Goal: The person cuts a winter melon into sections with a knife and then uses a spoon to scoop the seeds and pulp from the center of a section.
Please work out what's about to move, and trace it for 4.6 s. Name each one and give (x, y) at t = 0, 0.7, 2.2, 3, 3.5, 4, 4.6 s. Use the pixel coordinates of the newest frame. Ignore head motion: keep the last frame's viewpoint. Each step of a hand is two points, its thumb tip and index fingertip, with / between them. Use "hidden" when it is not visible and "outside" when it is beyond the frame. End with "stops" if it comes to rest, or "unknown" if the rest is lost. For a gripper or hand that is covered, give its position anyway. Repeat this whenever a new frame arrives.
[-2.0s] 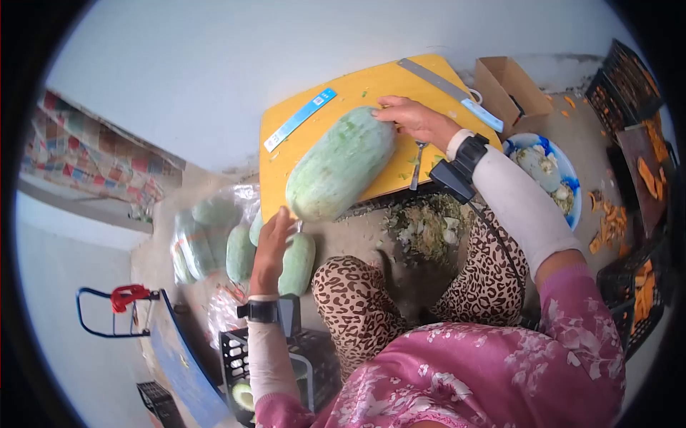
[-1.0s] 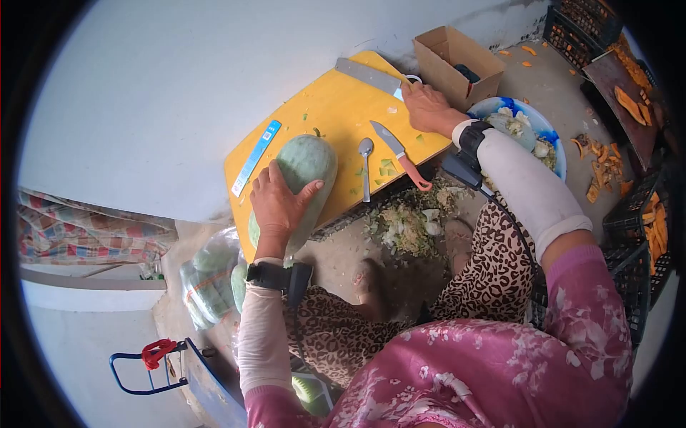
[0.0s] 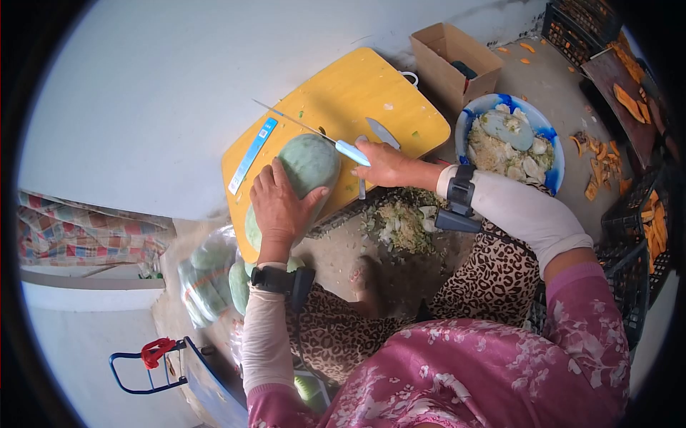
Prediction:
long knife with light blue handle: (324, 138) (308, 109) (322, 134) (300, 76) (326, 91) (383, 95) (399, 98)
left hand: (326, 189)/(275, 160) (326, 190)/(275, 160) (328, 190)/(277, 158) (325, 190)/(275, 159) (325, 191)/(276, 159) (325, 194)/(276, 161) (282, 189)/(248, 174)
right hand: (355, 171)/(362, 156) (344, 147)/(353, 135) (359, 163)/(362, 156) (339, 132)/(349, 124) (359, 133)/(369, 126) (414, 119)/(416, 113) (380, 180)/(367, 153)

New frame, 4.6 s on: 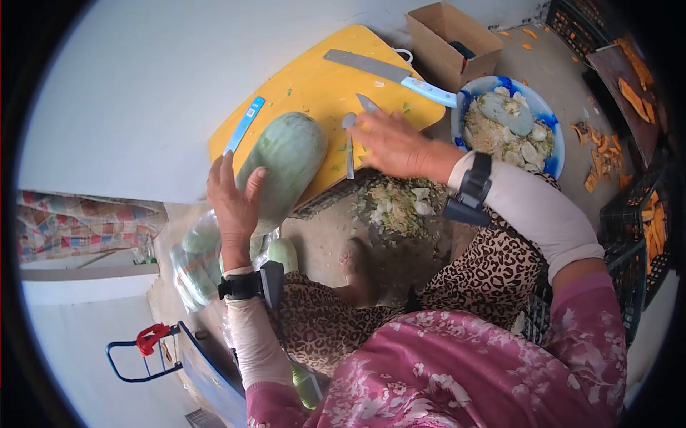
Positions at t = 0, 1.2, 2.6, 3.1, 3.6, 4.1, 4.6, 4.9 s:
winter melon: (281, 169) (279, 168) (287, 157) stops
long knife with light blue handle: (392, 74) (392, 74) (303, 124) (285, 164) (285, 163) (286, 161) (283, 152) (282, 153)
small knife with pink handle: (370, 106) (375, 120) (381, 125) stops
left hand: (263, 169)/(228, 154) (220, 191)/(245, 193) (242, 186)/(255, 184) (241, 190)/(254, 187) (242, 190)/(254, 187) (186, 173)/(197, 167) (220, 96)/(217, 97) (234, 93)/(230, 97)
right hand: (368, 159)/(354, 131) (383, 152)/(386, 134) (373, 170)/(357, 131) (353, 205)/(326, 172) (355, 205)/(325, 172) (358, 201)/(327, 170) (362, 198)/(331, 164) (356, 200)/(328, 161)

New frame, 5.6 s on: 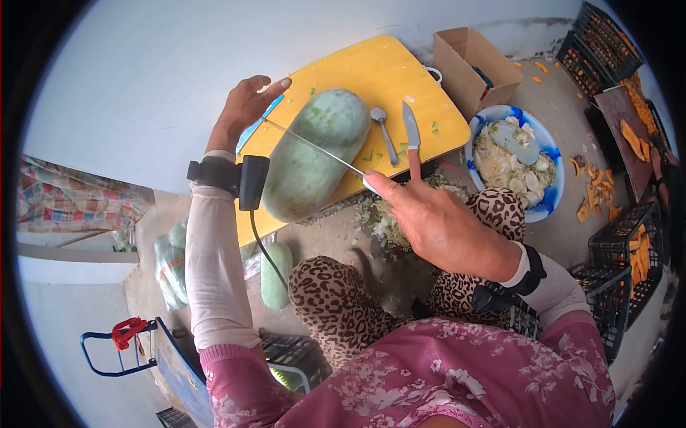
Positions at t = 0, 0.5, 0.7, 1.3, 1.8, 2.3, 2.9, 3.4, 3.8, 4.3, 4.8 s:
long knife with light blue handle: (327, 154) (323, 153) (324, 153) (322, 152) (318, 148) (319, 146) (323, 151) (319, 152) (320, 153) (309, 151) (292, 141)
left hand: (288, 83)/(270, 87) (304, 89)/(288, 84) (302, 87)/(293, 87) (294, 85)/(293, 88) (283, 84)/(284, 85) (288, 88)/(288, 91) (289, 88)/(287, 90) (288, 94)/(285, 91) (288, 95)/(284, 93) (279, 96)/(276, 94) (273, 154)/(230, 126)
right hand: (403, 217)/(377, 173) (403, 222)/(375, 173) (406, 220)/(373, 171) (407, 215)/(368, 170) (406, 204)/(361, 159) (398, 193)/(352, 152) (393, 200)/(359, 160) (389, 206)/(359, 169) (387, 203)/(360, 169) (376, 194)/(347, 162) (362, 185)/(335, 151)

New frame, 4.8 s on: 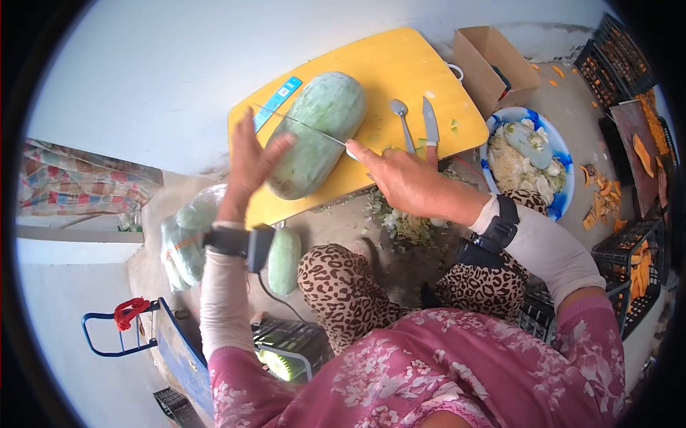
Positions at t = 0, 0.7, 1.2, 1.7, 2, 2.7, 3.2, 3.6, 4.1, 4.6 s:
winter melon: (315, 135) (323, 150) (320, 142) (320, 142) (320, 142) (320, 142) (320, 142) (320, 142) (312, 138) (297, 140)
long knife with light blue handle: (314, 129) (328, 150) (337, 151) (339, 149) (333, 144) (329, 140) (326, 140) (326, 141) (324, 139) (310, 134)
left hand: (292, 141)/(248, 110) (300, 157)/(269, 131) (306, 102)/(298, 101) (301, 97)/(306, 97) (298, 98)/(306, 98) (294, 94)/(296, 94) (291, 120)/(291, 109) (291, 118)/(296, 110) (291, 114)/(290, 102) (294, 163)/(268, 119)
right hand: (382, 178)/(357, 142) (392, 193)/(382, 171) (409, 195)/(399, 184) (397, 194)/(396, 184) (388, 188)/(389, 178) (378, 184)/(381, 171) (384, 181)/(380, 172) (376, 181)/(377, 169) (376, 181)/(372, 169) (356, 175)/(352, 163)

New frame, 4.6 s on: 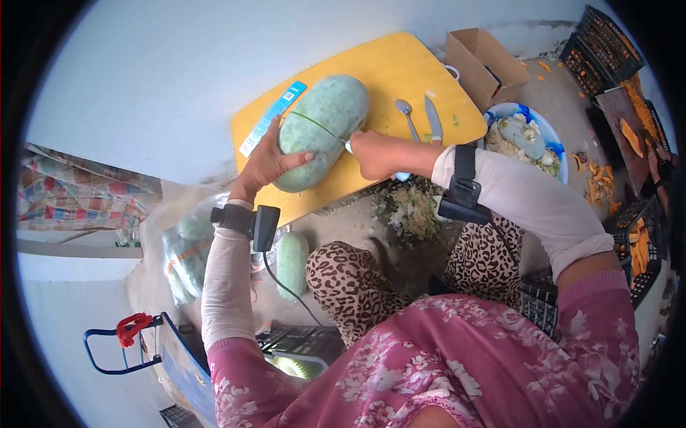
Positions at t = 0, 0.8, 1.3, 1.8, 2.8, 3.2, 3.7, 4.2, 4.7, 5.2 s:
winter melon: (319, 133) (328, 143) (326, 143) (318, 141) (310, 132) (279, 143) (287, 163) (305, 160) (297, 164) (293, 160)
long knife with light blue handle: (327, 131) (329, 142) (331, 140) (338, 148) (323, 137) (328, 140) (341, 153) (427, 79) (436, 83) (447, 92)
left hand: (313, 158)/(281, 119) (317, 164)/(290, 135) (330, 178)/(290, 125) (316, 164)/(294, 128) (301, 162)/(276, 119) (283, 141)/(277, 118) (301, 181)/(257, 138) (316, 188)/(271, 141) (312, 190)/(256, 151) (311, 188)/(255, 152)
right hand: (373, 167)/(367, 157) (373, 186)/(381, 177) (367, 178)/(369, 166) (379, 192)/(378, 179) (362, 178)/(357, 163) (362, 175)/(357, 160) (382, 183)/(380, 173) (450, 112)/(455, 91) (460, 118)/(456, 99) (322, 130)/(316, 94)

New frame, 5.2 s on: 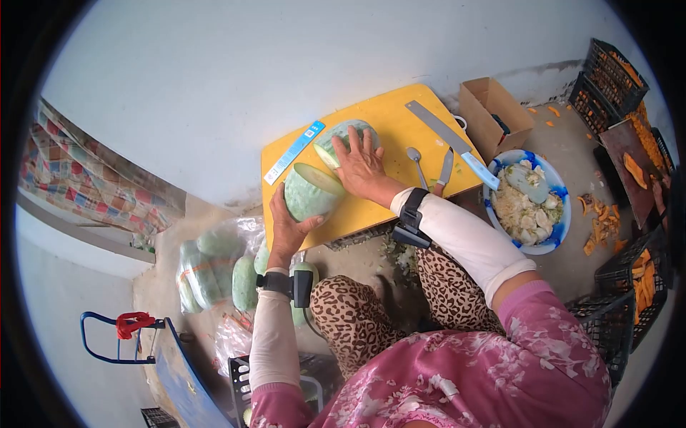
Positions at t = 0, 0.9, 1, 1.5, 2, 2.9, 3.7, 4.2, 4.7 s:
winter melon: (312, 194) (310, 192) (310, 192) (314, 194) (323, 195) (347, 186) (367, 196) (353, 196) (341, 192)
winter melon half: (346, 143) (365, 124) stops
right hand: (339, 172)/(337, 139) (360, 182)/(357, 178) (360, 178)/(355, 163) (358, 185)/(358, 164) (347, 204)/(346, 200) (375, 207)/(377, 168) (393, 221)/(396, 178) (379, 216)/(383, 174) (371, 206)/(370, 169)

